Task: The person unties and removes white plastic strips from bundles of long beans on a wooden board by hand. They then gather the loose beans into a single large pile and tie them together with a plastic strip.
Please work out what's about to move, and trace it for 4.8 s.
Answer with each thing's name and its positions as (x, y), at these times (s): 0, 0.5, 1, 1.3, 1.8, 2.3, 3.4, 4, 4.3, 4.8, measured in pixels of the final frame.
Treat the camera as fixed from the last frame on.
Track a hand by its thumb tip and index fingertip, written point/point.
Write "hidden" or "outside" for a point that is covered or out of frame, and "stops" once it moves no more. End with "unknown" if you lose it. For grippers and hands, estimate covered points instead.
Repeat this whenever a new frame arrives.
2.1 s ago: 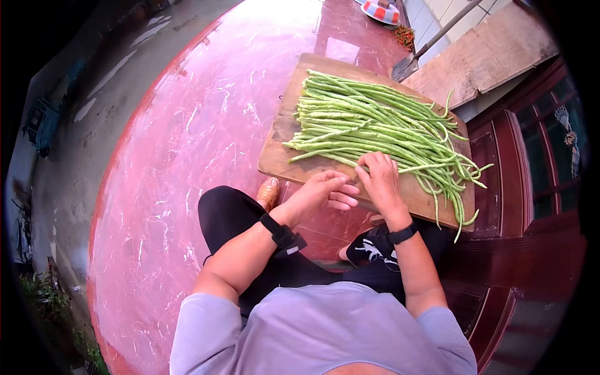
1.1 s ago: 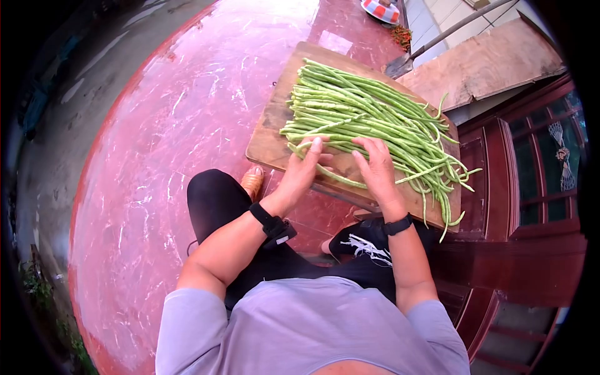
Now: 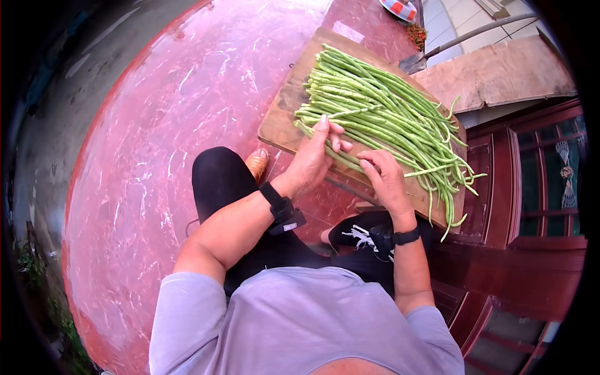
bunch of green long beans: (352, 163) (352, 171) (353, 172) (359, 165) (355, 162) (352, 174) (359, 174) (358, 168) stops
left hand: (319, 118)/(340, 131) (325, 124)/(338, 136) (328, 123)/(342, 132) (324, 117)/(345, 122) (328, 115)/(342, 131) (321, 124)/(334, 135) (334, 124)/(338, 135) (327, 119)/(339, 120) (330, 118)/(343, 115) (331, 120)/(344, 115)
right hand: (364, 165)/(364, 157) (361, 146)/(370, 139) (367, 145)/(368, 137) (373, 160)/(369, 149) (363, 166)/(361, 154) (364, 139)/(363, 128) (371, 141)/(372, 122) (394, 107)/(404, 100) (376, 144)/(379, 136) (373, 145)/(372, 145)

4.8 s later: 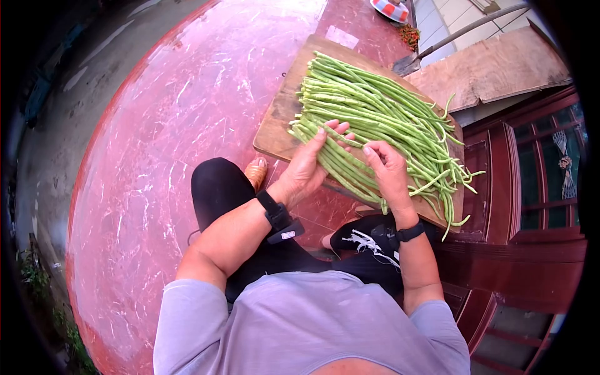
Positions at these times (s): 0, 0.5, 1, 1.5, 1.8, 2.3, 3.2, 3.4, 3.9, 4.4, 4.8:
left hand: (324, 128)/(336, 121) (324, 128)/(335, 122) (325, 124)/(330, 137) (324, 134)/(332, 141) (323, 135)/(328, 140) (323, 134)/(338, 140) (332, 131)/(352, 135) (334, 132)/(349, 142) (327, 132)/(332, 140) (319, 128)/(333, 132) (323, 128)/(333, 125)
right hand: (366, 150)/(365, 150) (359, 156)/(358, 157) (347, 179)/(356, 142) (355, 163)/(362, 145) (357, 150)/(363, 140) (369, 155)/(371, 147) (363, 163)/(362, 149) (362, 165)/(359, 150) (353, 169)/(351, 155) (372, 139)/(372, 128) (366, 160)/(367, 150)

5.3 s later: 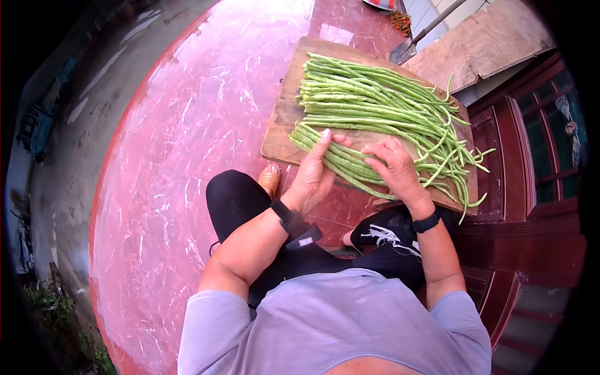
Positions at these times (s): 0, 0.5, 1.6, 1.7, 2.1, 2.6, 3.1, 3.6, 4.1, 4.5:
left hand: (325, 131)/(338, 136) (321, 130)/(335, 139) (325, 131)/(338, 137) (326, 130)/(339, 134) (329, 133)/(342, 134) (329, 131)/(343, 130) (338, 141)/(337, 129) (328, 133)/(330, 131) stops
right hand: (369, 162)/(367, 151) (373, 139)/(370, 119) (380, 118)/(384, 113) (381, 128)/(381, 120) (373, 157)/(370, 151) (374, 148)/(371, 138) (374, 144)/(373, 133) (374, 137)/(378, 127) (380, 143)/(376, 133) (376, 159)/(374, 144)

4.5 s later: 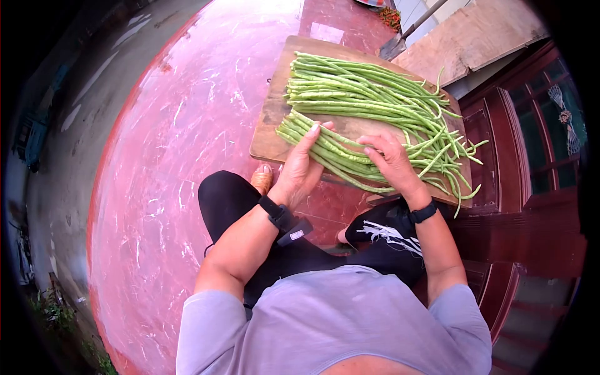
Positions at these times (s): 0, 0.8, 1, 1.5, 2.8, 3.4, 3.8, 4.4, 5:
bunch of green long beans: (351, 160) (362, 148) (368, 144) (380, 147) (374, 145) (372, 150) (371, 154) stops
white plastic strip: hidden hidden hidden hidden hidden hidden hidden (407, 238) (439, 210)
left hand: (316, 126)/(326, 123) (313, 113)/(319, 106) (339, 121)/(336, 105) (367, 109)/(364, 106) (333, 106)/(337, 108) (333, 110)/(336, 112) (329, 112)/(332, 117) (339, 116)/(339, 114) (342, 118)/(340, 114)
right hand: (365, 155)/(363, 140) (367, 161)/(368, 131) (370, 157)/(374, 129) (372, 161)/(384, 123) (375, 159)/(370, 154) (401, 176)/(392, 175) (403, 176)/(395, 174) (416, 238)/(419, 231) (443, 214)/(440, 214)

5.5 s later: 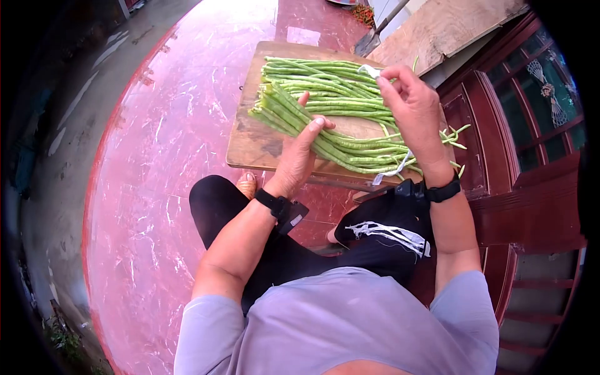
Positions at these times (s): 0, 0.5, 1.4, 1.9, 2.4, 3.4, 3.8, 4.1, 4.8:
bunch of green long beans: (343, 152) (332, 146) (330, 153) (331, 161) (328, 165) (430, 139) (426, 110) (384, 146) (383, 155)
white plastic strip: (389, 84) (351, 135) (282, 144) (273, 160) (258, 173) (352, 50) (317, 76) (326, 129) (341, 134)
left hand: (322, 121)/(306, 97) (315, 119)/(316, 115) (330, 125)/(332, 128) (335, 144)/(338, 142) (334, 148)/(336, 142) (386, 41)/(387, 46) (347, 52)/(350, 51) (350, 120)/(352, 114) (361, 133)/(362, 129)
right hand: (381, 82)/(385, 79) (313, 105)/(307, 100) (309, 75)/(302, 96) (285, 124)/(270, 146) (272, 112)/(264, 162) (445, 196)/(388, 180) (470, 161)/(454, 134) (441, 166)/(438, 144) (347, 116)/(344, 117)

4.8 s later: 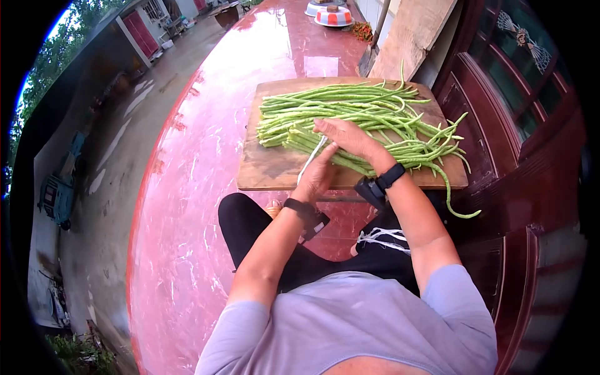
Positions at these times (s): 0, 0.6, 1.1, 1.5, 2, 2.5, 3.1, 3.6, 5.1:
bunch of green long beans: (358, 159) (371, 161) (365, 163) (358, 164) (353, 163) (364, 161) stops
white plastic strip: (318, 149) (321, 150) (324, 159) (311, 143) (314, 127) (309, 152) (317, 154) (311, 153) (311, 160)
left hand: (335, 144)/(342, 142) (343, 165)/(343, 154) (300, 155)/(314, 156) (317, 150)/(322, 153) (312, 135)/(309, 139) (308, 131)/(312, 134) (325, 140)/(322, 142) (322, 142)/(325, 147) (309, 142)/(313, 149)
right hand: (313, 133)/(320, 135) (309, 154)/(315, 131) (308, 163)/(312, 143) (301, 182)/(301, 166) (299, 171)/(299, 152) (321, 139)/(318, 135) (322, 132)/(315, 129) (317, 132)/(316, 129) (320, 156)/(322, 155)

